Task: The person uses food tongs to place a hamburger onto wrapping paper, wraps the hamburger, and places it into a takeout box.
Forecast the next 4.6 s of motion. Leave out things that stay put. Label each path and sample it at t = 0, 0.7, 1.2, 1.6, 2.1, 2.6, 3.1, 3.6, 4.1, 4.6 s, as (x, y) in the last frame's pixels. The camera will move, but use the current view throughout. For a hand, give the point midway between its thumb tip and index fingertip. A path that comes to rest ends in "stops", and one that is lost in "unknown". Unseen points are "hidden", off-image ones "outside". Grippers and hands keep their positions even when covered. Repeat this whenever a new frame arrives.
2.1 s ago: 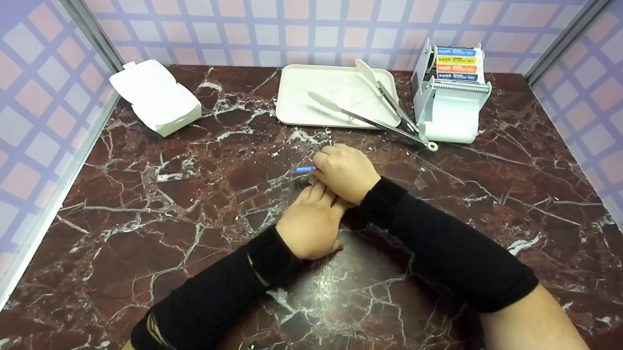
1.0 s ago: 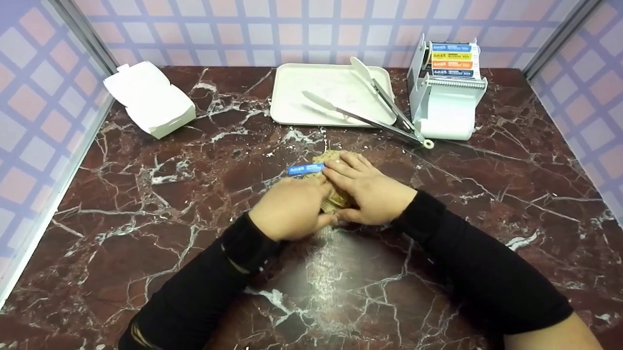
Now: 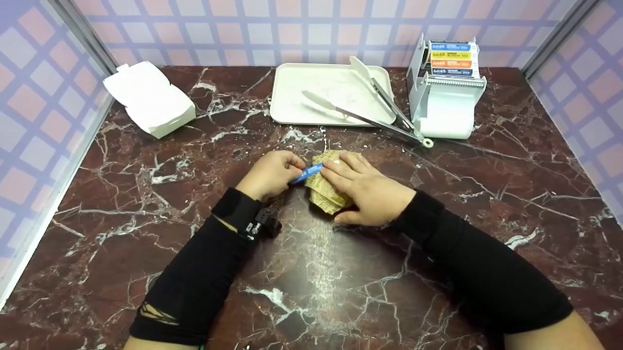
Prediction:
paper-wrapped hamburger: (331, 182) (335, 182) (334, 181) (334, 180) (332, 181) (339, 180) (364, 178) (374, 175) stops
blue label sticker: (309, 172) (319, 167) (321, 166) (322, 163) (327, 162) (332, 161) (357, 159) (368, 156) stops
white and green clamshell takeout box: (151, 99) (151, 99) (151, 99) (151, 99) (151, 99) (151, 99) (151, 99) (152, 97) (157, 102) (174, 106)
left hand: (300, 167) (312, 170) (312, 154) (317, 147) (321, 151) (299, 139) (198, 108) (161, 120) (159, 133) (174, 133)
right hand: (325, 191) (327, 192) (326, 184) (325, 180) (325, 173) (334, 170) (358, 168) (368, 164) stops

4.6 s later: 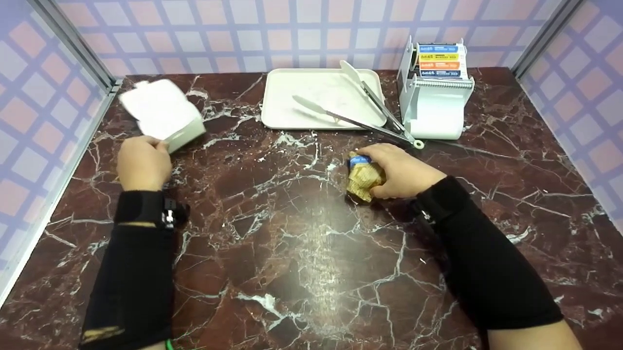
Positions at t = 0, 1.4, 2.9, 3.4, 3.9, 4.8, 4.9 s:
paper-wrapped hamburger: (365, 178) (382, 175) (383, 171) (384, 164) (360, 161) (330, 177) (328, 178)
blue label sticker: (359, 160) (377, 158) (381, 156) (383, 148) (357, 146) (326, 161) (325, 163)
white and green clamshell takeout box: (164, 115) (303, 139) (329, 163) stops
left hand: (165, 141) (300, 182) (303, 192) (303, 193) (305, 194) stops
right hand: (361, 169) (379, 168) (381, 165) (382, 158) (355, 158) (327, 171) (325, 173)

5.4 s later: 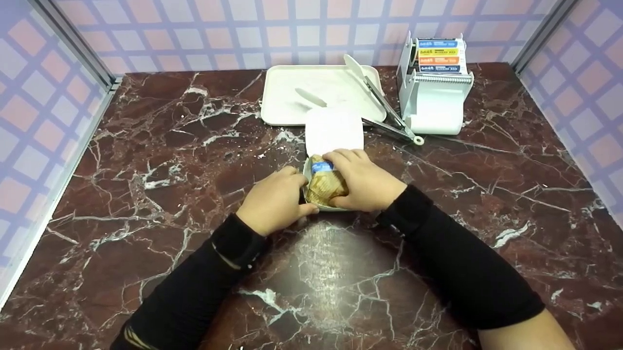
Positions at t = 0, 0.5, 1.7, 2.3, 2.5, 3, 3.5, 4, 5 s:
paper-wrapped hamburger: (326, 182) (329, 184) (337, 182) (338, 182) (337, 180) (336, 173) (334, 172) (328, 183) hidden
blue label sticker: (322, 167) (323, 169) (327, 168) (328, 168) (328, 167) (327, 160) (325, 154) hidden hidden
left hand: (308, 195) (308, 195) (326, 189) (326, 189) (326, 188) (325, 180) (316, 172) (306, 162) (311, 162)
right hand: (324, 176) (324, 175) (358, 133) (361, 128) (361, 126) (358, 123) (350, 134) (342, 151) (338, 158)

